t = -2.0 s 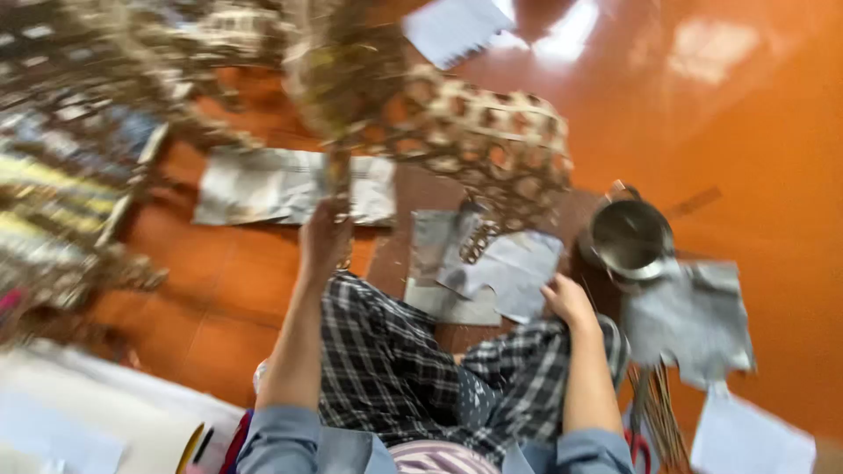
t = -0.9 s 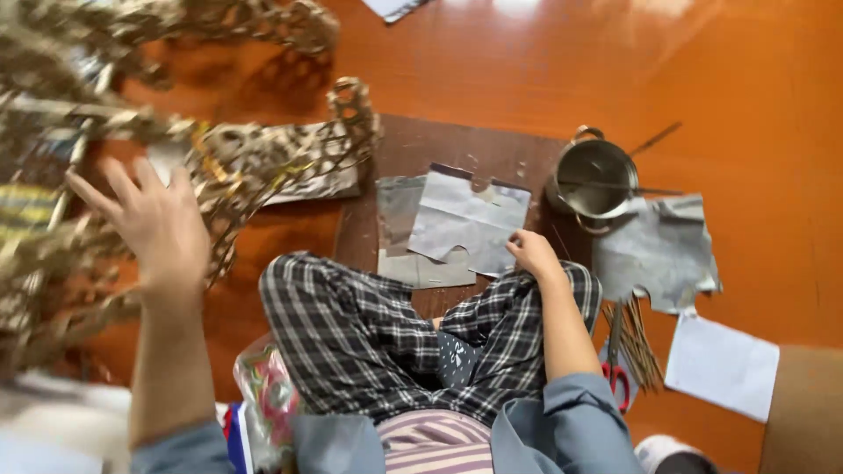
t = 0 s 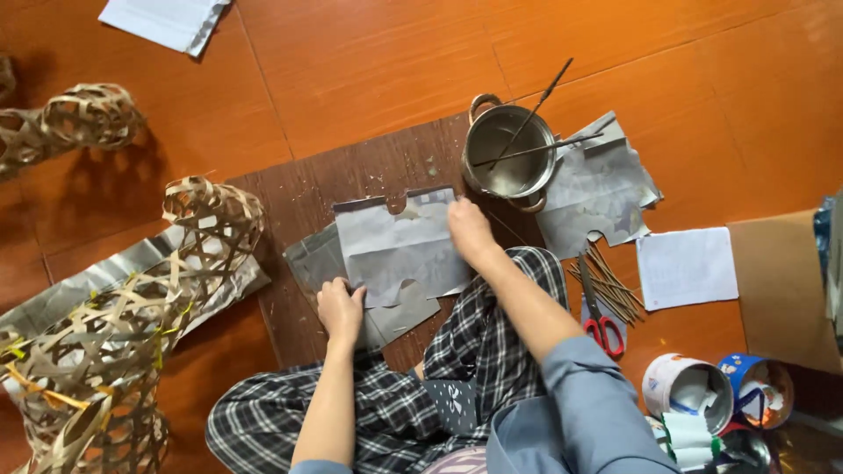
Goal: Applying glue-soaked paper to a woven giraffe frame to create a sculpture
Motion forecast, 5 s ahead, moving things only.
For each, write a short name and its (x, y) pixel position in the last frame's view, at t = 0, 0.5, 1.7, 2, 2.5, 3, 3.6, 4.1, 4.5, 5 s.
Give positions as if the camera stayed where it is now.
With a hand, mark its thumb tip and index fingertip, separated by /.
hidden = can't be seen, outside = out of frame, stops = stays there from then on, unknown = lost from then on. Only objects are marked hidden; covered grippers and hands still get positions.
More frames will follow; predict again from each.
grey notched paper sheet: (402, 248) (374, 259) (374, 254) (376, 254) (378, 253) (375, 254) (373, 252) stops
pair of dark chopsticks: (533, 132) (533, 132) (522, 187) (524, 190) (526, 189) (536, 154) (530, 185) (519, 186) (517, 172) (535, 157)
left hand: (364, 291)/(347, 289) (335, 301)/(319, 302) (336, 297)/(327, 290) (337, 296)/(327, 289) (336, 298)/(326, 288) (333, 298)/(323, 286) (330, 297)/(318, 284) (326, 295)/(311, 282) stops
right hand: (454, 217)/(455, 216) (519, 141)/(542, 102) (541, 185)/(542, 189) (547, 195)/(547, 199) (545, 194)/(546, 196) (554, 168)/(556, 176) (549, 182)/(549, 183) (536, 189)/(535, 189) (527, 180)/(521, 175) (551, 175)/(551, 179)

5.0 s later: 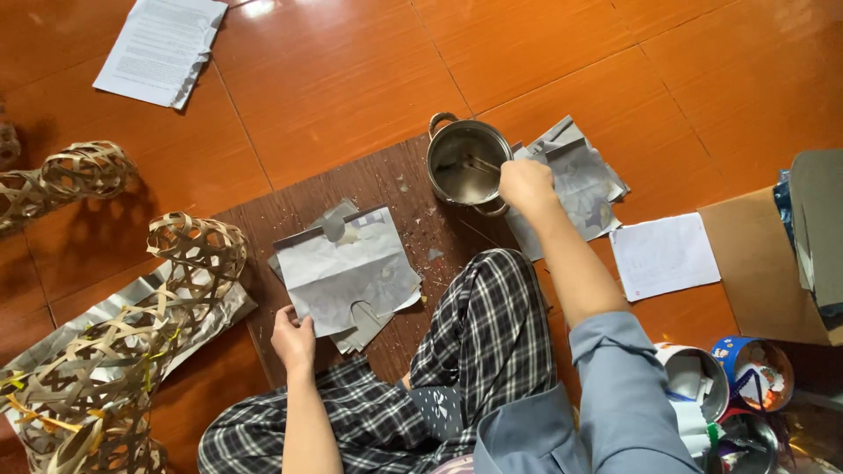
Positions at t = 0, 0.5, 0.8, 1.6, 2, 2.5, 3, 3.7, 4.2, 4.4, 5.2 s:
grey notched paper sheet: (348, 270) (349, 270) (351, 272) (349, 273) (348, 270) (330, 276) (322, 282) (323, 284) (324, 283) (324, 279) (332, 276)
pair of dark chopsticks: (487, 166) (483, 175) (488, 184) (488, 167) (479, 197) (463, 203) (369, 236) (417, 283) (392, 229) (386, 228) (486, 195)
left hand: (310, 320)/(295, 308) (311, 317)/(296, 306) (310, 318)/(296, 307) (311, 321)/(296, 308) (308, 316)/(292, 305) (298, 300)/(285, 295) (370, 312)/(346, 285) (369, 313)/(343, 286) (369, 320)/(343, 288) (370, 322)/(342, 287) (357, 288)/(350, 278)
right hand: (507, 181)/(510, 185) (505, 187)/(506, 193) (511, 193)/(513, 201) (514, 185)/(517, 190) (500, 202)/(501, 204) (480, 233)/(475, 221) (402, 274)/(380, 246) (435, 326)/(429, 309) (413, 278)/(405, 249) (404, 274)/(399, 256) (406, 269)/(396, 263)

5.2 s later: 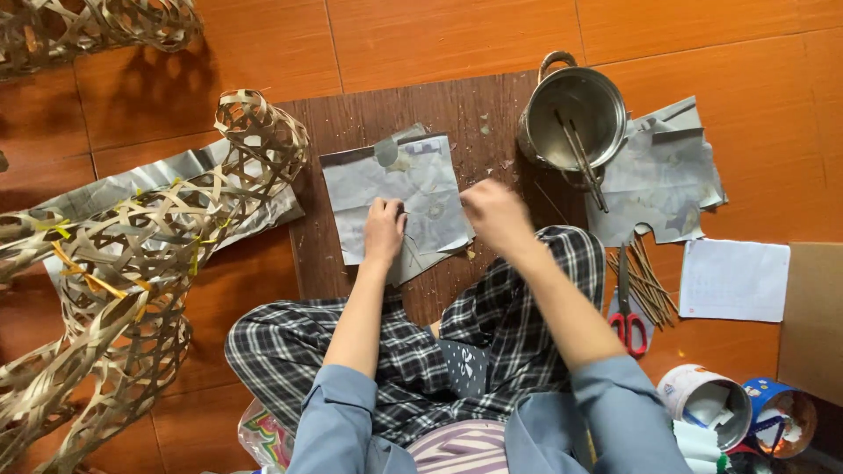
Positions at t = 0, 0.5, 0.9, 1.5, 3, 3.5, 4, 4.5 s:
pair of dark chopsticks: (581, 161) (581, 161) (581, 161) (581, 161) (581, 161) (562, 135) (556, 134) (550, 141)
left hand: (406, 217)/(402, 205) (396, 213)/(395, 203) (404, 210)/(398, 207) (420, 233)/(418, 233) (402, 265)/(392, 251) (426, 315)/(424, 317) (359, 250)/(353, 254) (343, 239)/(331, 236)
right hand: (469, 212)/(460, 202) (427, 199)/(432, 196) (409, 254)/(408, 255) (438, 234)/(437, 228) (429, 233)/(431, 228) (541, 172)/(546, 167) (563, 167)/(576, 167) (561, 175)/(561, 158)

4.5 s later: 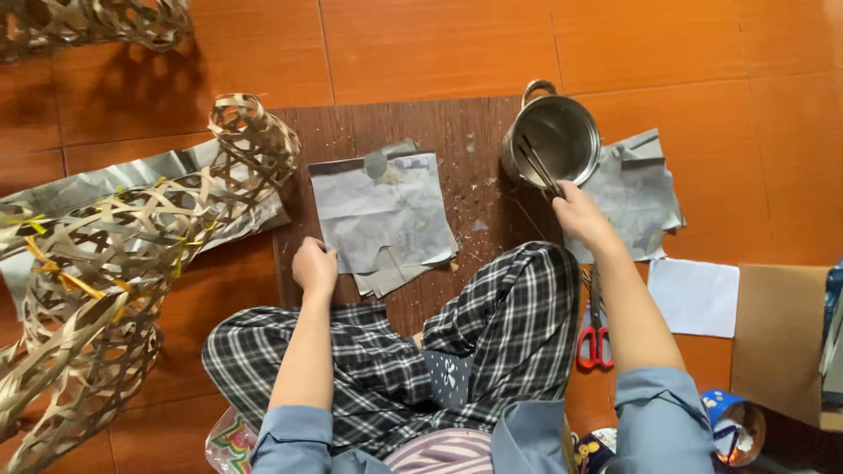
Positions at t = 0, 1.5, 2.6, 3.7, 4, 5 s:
grey notched paper sheet: (382, 212) (398, 207) (399, 204) (399, 196) (400, 199) (397, 203)
pair of dark chopsticks: (540, 167) (385, 282) (559, 176) (364, 173) (383, 179) (417, 200)
left hand: (335, 254)/(322, 250) (350, 242)/(357, 245) (366, 245)/(359, 240) stops
right hand: (553, 201)/(552, 185) (415, 328)/(404, 299) (569, 219)/(571, 208) (415, 223)/(389, 194) (429, 227)/(408, 198) (450, 245)/(434, 218)

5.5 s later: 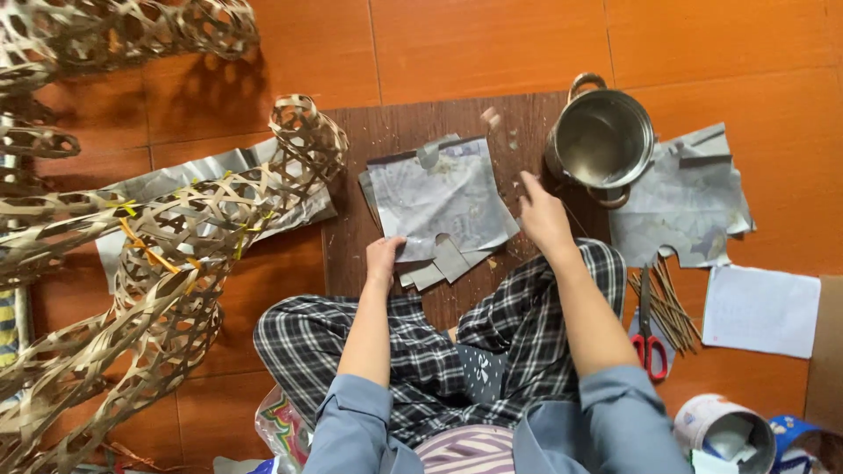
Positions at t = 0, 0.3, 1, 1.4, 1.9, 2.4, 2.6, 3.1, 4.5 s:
woven bamboo giraffe frame: (169, 244) (169, 244) (169, 244) (181, 269) (298, 247) (338, 247) (320, 258) (295, 258) (287, 247)
grey notched paper sheet: (439, 199) (439, 204) (434, 221) (497, 188) (596, 169) (386, 236) (348, 267) (327, 272) (351, 239)
pair of dark chopsticks: (508, 151) (574, 178) hidden hidden hidden (620, 192) stops
left hand: (407, 238)/(403, 239) (411, 243)/(407, 240) (346, 308)/(344, 285) (148, 317)/(128, 313) (319, 344)/(299, 319) (370, 349)/(344, 304) (328, 372)/(297, 295) (284, 248)/(284, 248) (309, 231)/(295, 219)
right hand: (523, 199)/(521, 174) (579, 193)/(563, 181) (484, 203)/(454, 194) (535, 193)/(519, 192) (501, 181)/(488, 176) (380, 300)/(368, 282) (350, 347)/(319, 290) (353, 328)/(330, 272) (357, 281)/(352, 231)

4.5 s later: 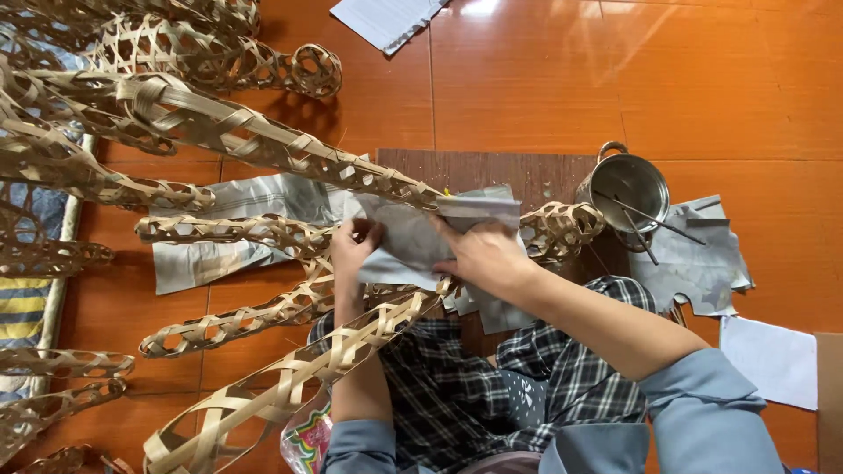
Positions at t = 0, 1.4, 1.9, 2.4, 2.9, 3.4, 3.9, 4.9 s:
woven bamboo giraffe frame: (342, 257) (353, 264) (351, 264) (347, 251) (376, 266) (359, 261) (369, 264) (397, 258)
grey notched paper sheet: (428, 240) (438, 251) (437, 252) (440, 221) (450, 215) (433, 217) (439, 217) (486, 274)
left hand: (386, 232)/(374, 221) (417, 269)/(413, 237) (421, 229)/(423, 225) (411, 201)/(410, 209) (458, 280)/(444, 244) (458, 274)/(448, 250) (471, 298)/(466, 279) (476, 258)/(476, 228)
right hand: (436, 273)/(434, 230) (441, 277)/(435, 229) (438, 273)/(431, 226) (448, 217)/(448, 184) (450, 194)/(451, 155) (447, 189)/(447, 150) (447, 192)/(447, 152) (503, 236)/(518, 201)

